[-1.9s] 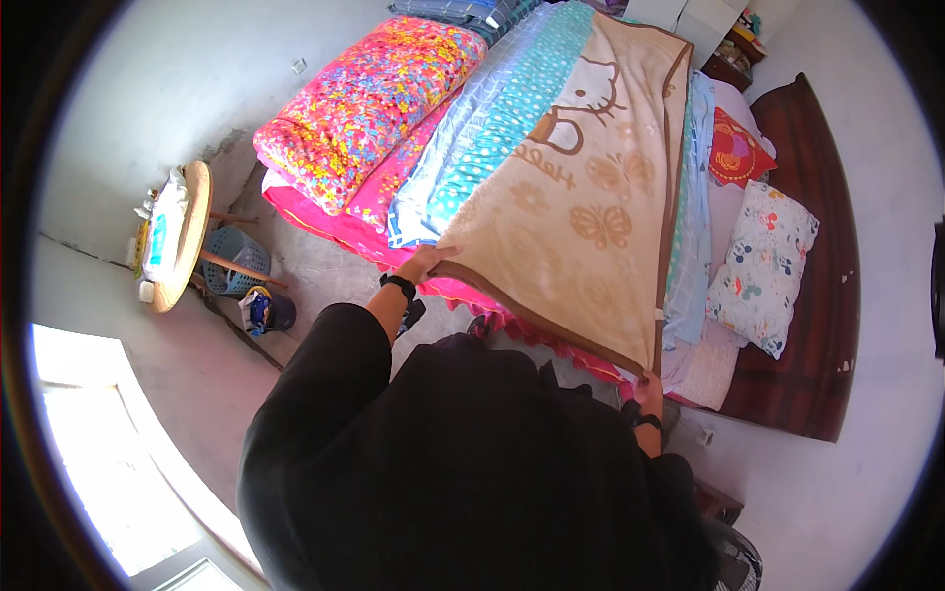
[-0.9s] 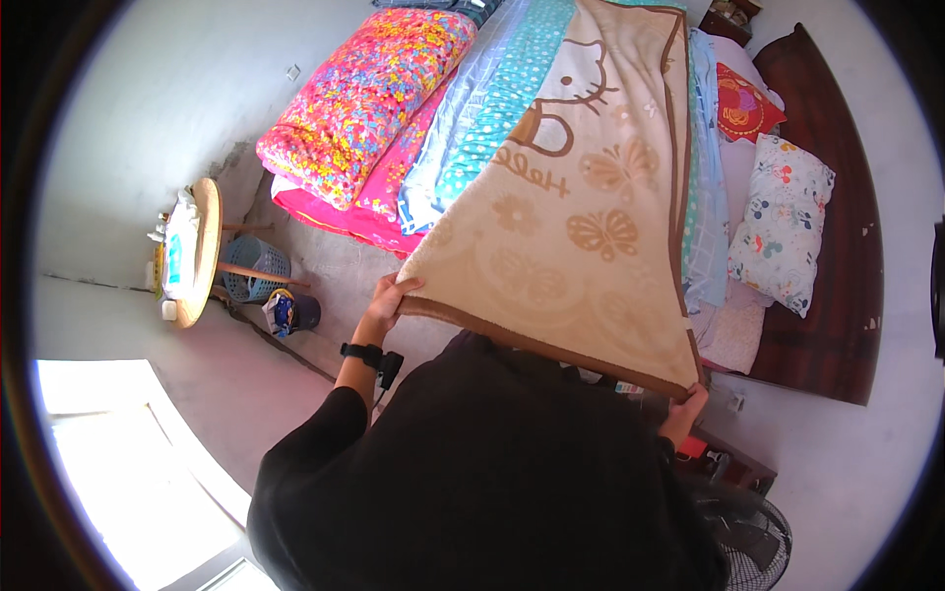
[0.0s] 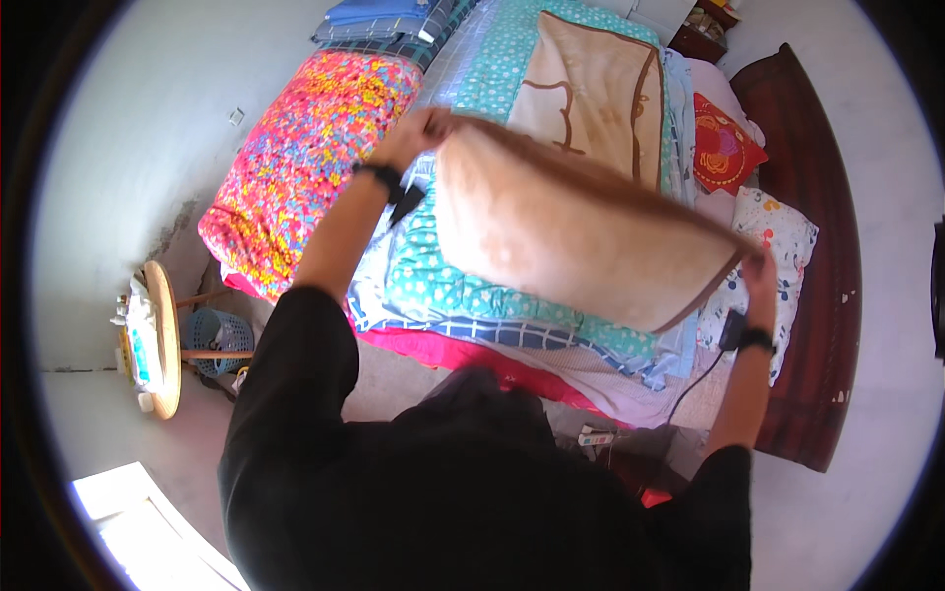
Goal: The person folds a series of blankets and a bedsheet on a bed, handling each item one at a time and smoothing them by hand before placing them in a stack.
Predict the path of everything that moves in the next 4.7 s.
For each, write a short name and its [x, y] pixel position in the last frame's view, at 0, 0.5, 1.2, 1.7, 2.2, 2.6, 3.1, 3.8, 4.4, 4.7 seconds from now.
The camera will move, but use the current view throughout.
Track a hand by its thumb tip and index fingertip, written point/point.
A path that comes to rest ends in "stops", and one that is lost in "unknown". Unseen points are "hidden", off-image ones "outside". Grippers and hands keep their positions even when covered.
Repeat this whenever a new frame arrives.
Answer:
beige Hello Kitty blanket: [576, 207] [599, 172] [597, 180] [606, 173] [561, 273] [562, 280] [564, 273] [580, 243] [744, 75] [660, 182]
left hand: [469, 114]/[480, 117] [508, 202]/[493, 201] [498, 217]/[493, 218] [469, 203]/[466, 200] [396, 364]/[395, 360] [394, 371]/[394, 375] [406, 373]/[407, 377] [465, 251]/[460, 245] unknown
right hand: [773, 271]/[770, 270] [658, 287]/[657, 293] [646, 291]/[654, 287] [685, 317]/[692, 304] [620, 460]/[625, 449] [641, 457]/[635, 447] [627, 457]/[627, 455] [665, 329]/[666, 320] unknown

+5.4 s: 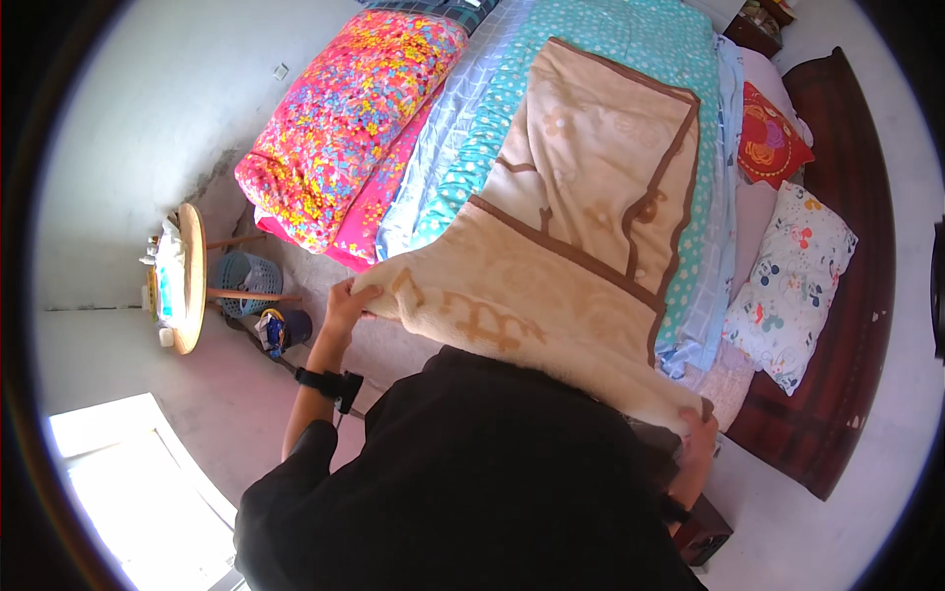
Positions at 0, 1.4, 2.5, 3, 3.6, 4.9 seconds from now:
beige Hello Kitty blanket: [561, 259] [600, 166] [587, 215] [600, 120] [588, 131] [306, 81]
left hand: [378, 282]/[378, 283] [509, 200]/[495, 197] [423, 196]/[425, 187] [522, 88]/[511, 74] [523, 125]/[513, 133] [155, 177]/[164, 167]
right hand: [690, 408]/[694, 398] [669, 266]/[670, 272] [751, 290]/[749, 287] [702, 169]/[696, 173] [657, 188]/[666, 179] outside

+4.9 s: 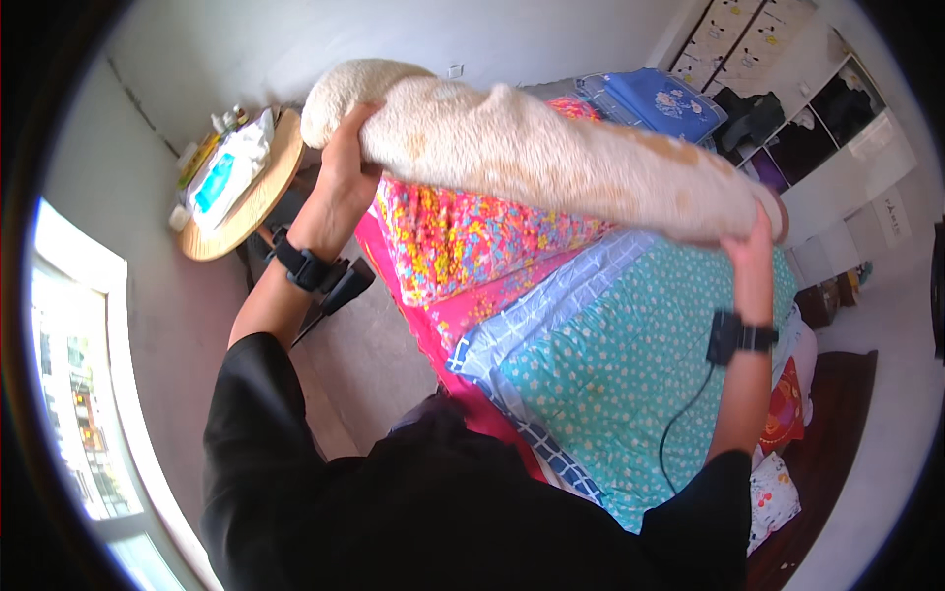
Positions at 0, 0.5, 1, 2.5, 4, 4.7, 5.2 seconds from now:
beige Hello Kitty blanket: [546, 155] [513, 157] stops
teal daisy-print quilt: [628, 362] [628, 362] [628, 362] [711, 399] [659, 386] [659, 363] [656, 356]
left hand: [376, 109]/[388, 106] [458, 269]/[463, 273] [507, 372]/[487, 348] [604, 328]/[611, 319] [449, 373]/[449, 365] [467, 373]/[453, 380] [460, 385]/[446, 388]
right hand: [751, 194]/[734, 183] [583, 301]/[578, 302] [551, 500]/[542, 499] [736, 539]/[735, 540] [625, 562]/[621, 563] [593, 554]/[581, 550] [586, 552]/[580, 549]

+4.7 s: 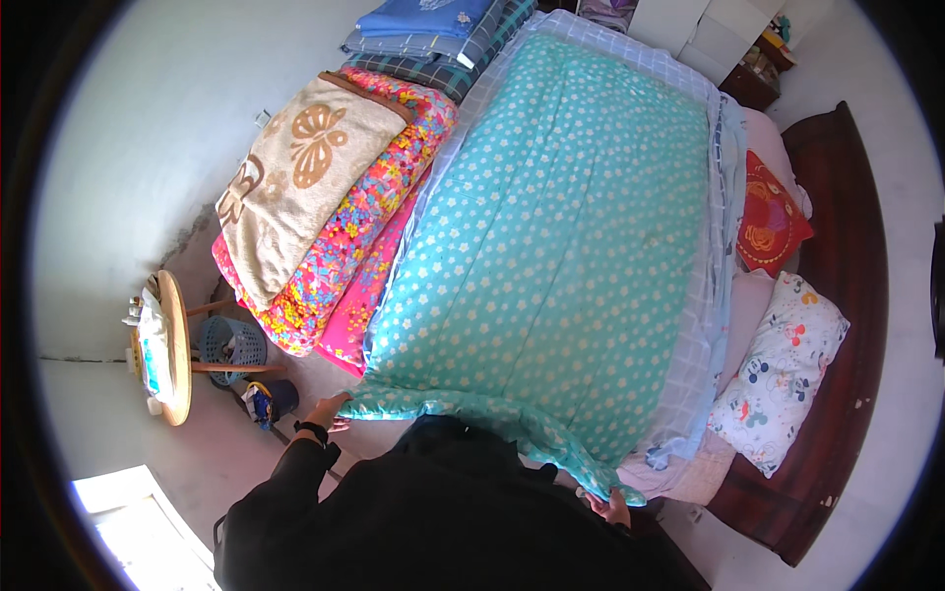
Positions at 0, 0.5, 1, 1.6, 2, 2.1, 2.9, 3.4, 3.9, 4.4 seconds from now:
teal daisy-print quilt: [549, 259] [544, 251] [562, 180] [578, 160] [566, 170] [570, 165] [493, 369] [503, 363] [547, 279] [533, 242]
left hand: [349, 397]/[348, 408] [356, 408]/[352, 414] [363, 28]/[382, 31] [481, 212]/[473, 220] [472, 198]/[463, 208] [480, 195]/[471, 199] [358, 419]/[355, 413] [365, 414]/[366, 412] [406, 177]/[412, 167] [474, 269]/[455, 251]
right hand: [614, 483]/[601, 484] [609, 483]/[603, 482] [789, 200]/[779, 186] [644, 287]/[638, 299] [643, 260]/[645, 263] [656, 260]/[660, 265] [592, 496]/[602, 495] [594, 485]/[589, 482] [733, 284]/[719, 282] [566, 291]/[594, 269]

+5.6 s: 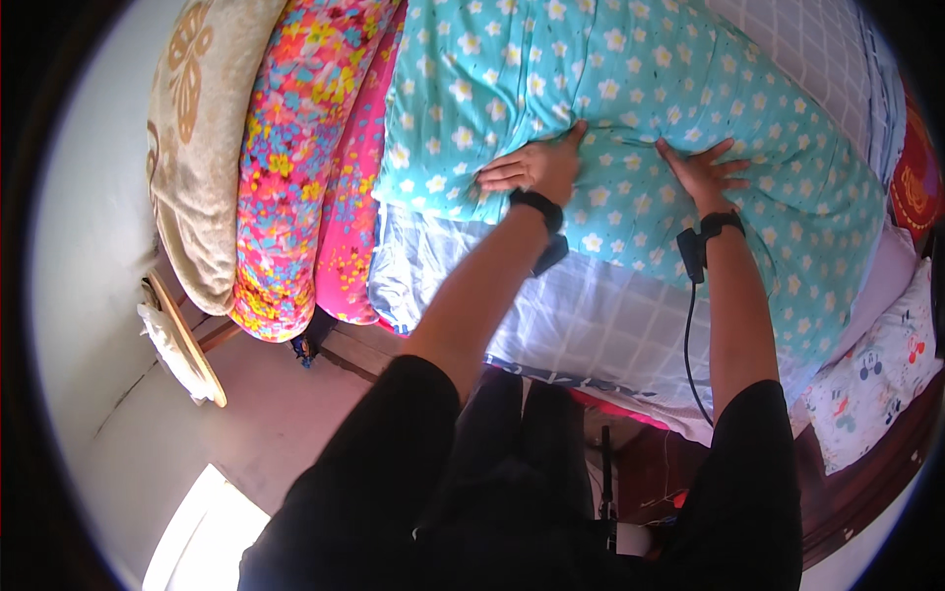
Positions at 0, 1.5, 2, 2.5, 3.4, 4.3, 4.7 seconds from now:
teal daisy-print quilt: [628, 155] [604, 332] [710, 451] [789, 309] [750, 231] [751, 244] [753, 273]
left hand: [570, 135]/[507, 147] [434, 393]/[413, 364] [609, 502]/[565, 493] [708, 419]/[770, 376] [739, 243]/[696, 162] [701, 320]/[685, 265] [676, 315]/[656, 277]
right hand: [656, 145]/[733, 146] [421, 468]/[430, 428] [604, 557]/[686, 531] [775, 382]/[808, 385] [757, 308]/[796, 330] [824, 292]/[826, 274] [827, 331]/[807, 321]

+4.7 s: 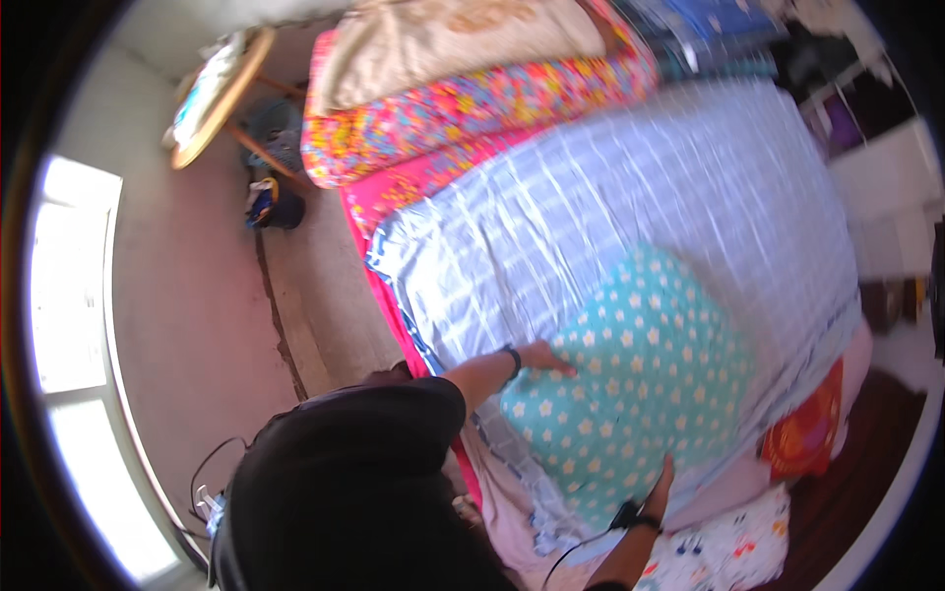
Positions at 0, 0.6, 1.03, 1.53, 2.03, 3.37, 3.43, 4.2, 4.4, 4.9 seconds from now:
teal daisy-print quilt: [632, 387] [506, 385] [328, 41] outside outside [389, 13] stops
blue checked bedsheet: [605, 229] [605, 229] [605, 229] [605, 229] [605, 229] [605, 229] [623, 263] [646, 286] [622, 321] [641, 352]
left hand: [570, 373]/[567, 353] [374, 352]/[390, 341] [236, 87]/[273, 78] outside outside [391, 250]/[402, 218] [401, 254]/[410, 219] [444, 311]/[455, 285] [416, 277]/[432, 258] [324, 129]/[342, 117]
right hand: [670, 455]/[655, 450] [570, 515]/[573, 493] [448, 22]/[479, 71] unknown

